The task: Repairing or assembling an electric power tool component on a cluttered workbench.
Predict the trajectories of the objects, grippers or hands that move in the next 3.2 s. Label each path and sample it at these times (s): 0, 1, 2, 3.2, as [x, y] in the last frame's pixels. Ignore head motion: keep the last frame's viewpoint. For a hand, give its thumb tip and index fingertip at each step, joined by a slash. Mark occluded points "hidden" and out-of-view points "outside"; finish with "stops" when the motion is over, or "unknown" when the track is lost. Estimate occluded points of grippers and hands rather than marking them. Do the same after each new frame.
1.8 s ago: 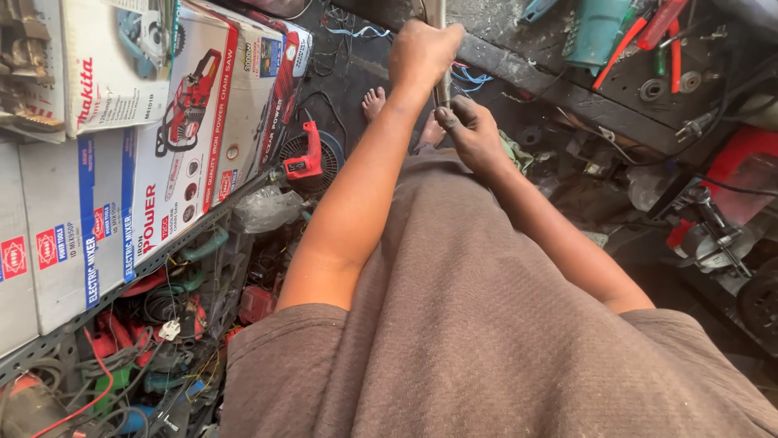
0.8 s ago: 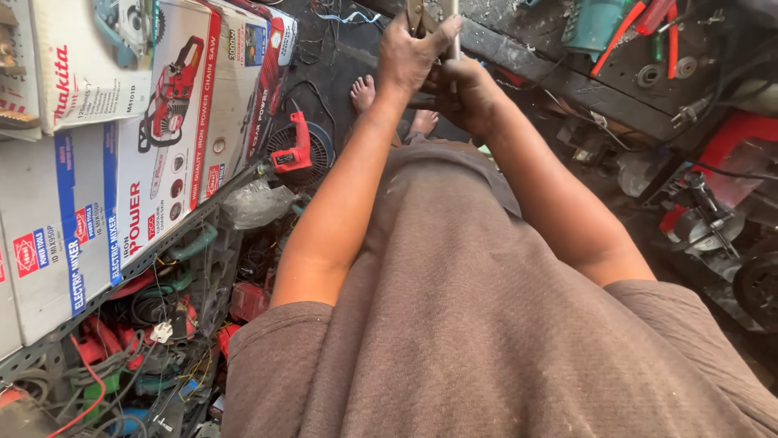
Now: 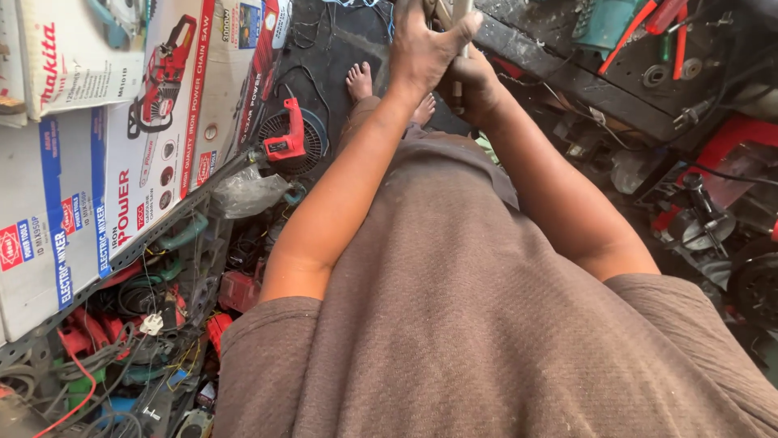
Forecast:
metal locking pliers: [456, 10] [447, 13] [444, 13] outside
left hand: [480, 22]/outside [469, 22]/[433, 1] [466, 21]/[429, 10] [470, 40]/outside
right hand: [444, 64]/[432, 59] [438, 63]/[428, 56] [432, 51]/[424, 51] [456, 80]/[449, 7]

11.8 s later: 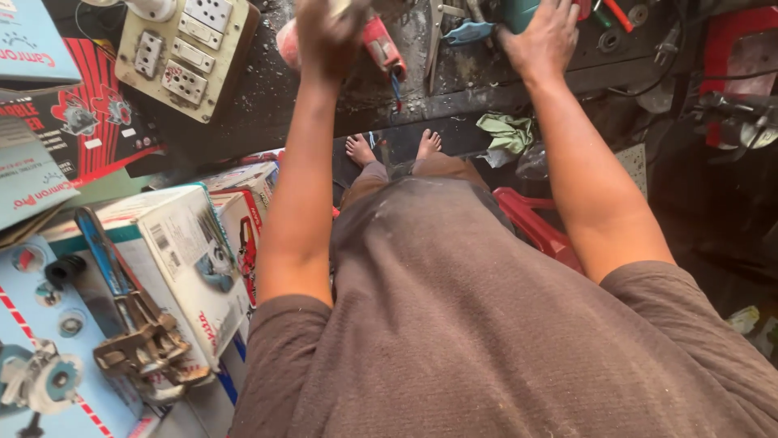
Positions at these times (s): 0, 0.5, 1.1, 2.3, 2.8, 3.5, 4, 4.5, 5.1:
red circular cutter with metal base plate: [359, 34] [359, 34] [359, 34] [359, 34] [359, 34] [359, 34] [359, 34] outside outside

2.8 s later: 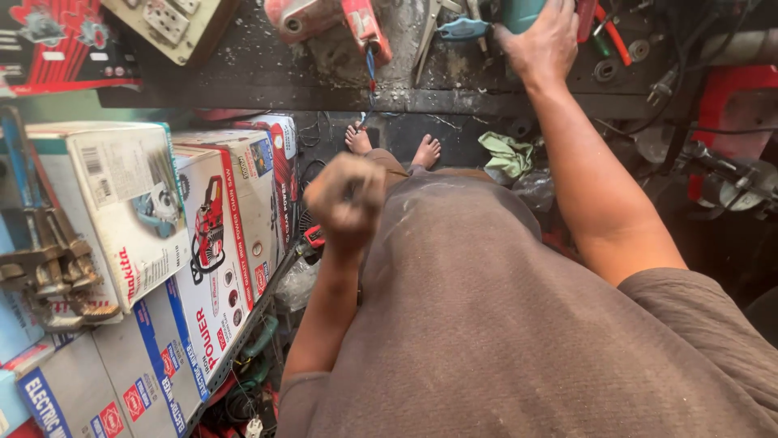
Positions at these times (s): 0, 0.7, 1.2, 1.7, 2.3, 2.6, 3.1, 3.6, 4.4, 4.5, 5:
red circular cutter with metal base plate: [332, 16] [332, 16] [332, 16] outside outside outside outside outside outside outside [386, 32]
left hand: [379, 163]/[375, 174] [372, 28]/[359, 13] [403, 2]/outside outside outside outside outside [387, 35]/outside [374, 15]/outside [381, 19]/outside [332, 27]/outside
right hand: [498, 27]/outside [505, 20]/outside [511, 25]/outside [518, 26]/outside [520, 25]/outside [520, 26]/[559, 3] [536, 8]/outside outside outside outside [429, 56]/[413, 51]

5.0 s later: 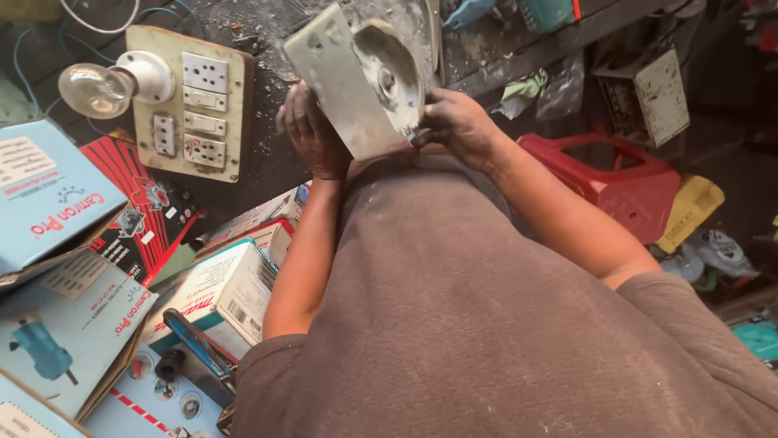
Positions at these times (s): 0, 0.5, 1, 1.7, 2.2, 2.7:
red circular cutter with metal base plate: [368, 88] [350, 64] [341, 75] [349, 69] [346, 74] [367, 78]
left hand: [320, 109]/[305, 88] [324, 96]/[297, 69] [342, 33]/[310, 24] [321, 10]/[307, 31] [322, 15]/[308, 35] [380, 102]/[368, 53]
right hand: [424, 105]/[405, 102] [395, 62]/[389, 47] [358, 114]/[362, 77] [358, 61]/[352, 62] [352, 54]/[347, 59] [385, 155]/[384, 134]

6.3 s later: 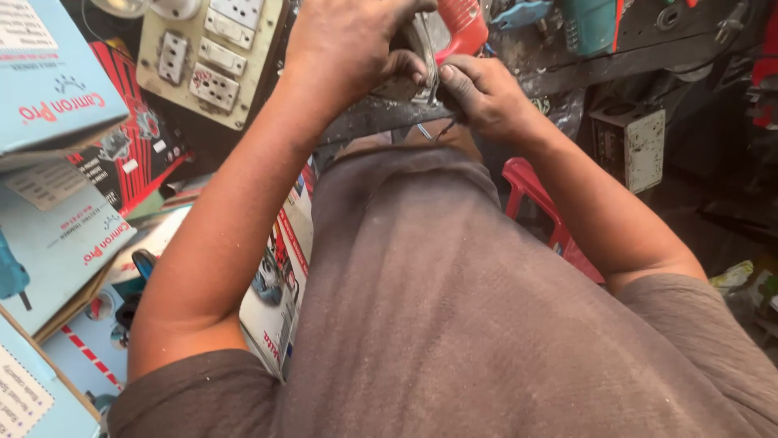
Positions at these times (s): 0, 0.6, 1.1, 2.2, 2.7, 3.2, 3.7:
right hand: [441, 75]/[442, 94] [444, 76]/[445, 97] [439, 78]/[444, 100] [456, 80]/[445, 76] [452, 106]/[445, 74] [450, 101]/[450, 72] [444, 87]/[446, 71]

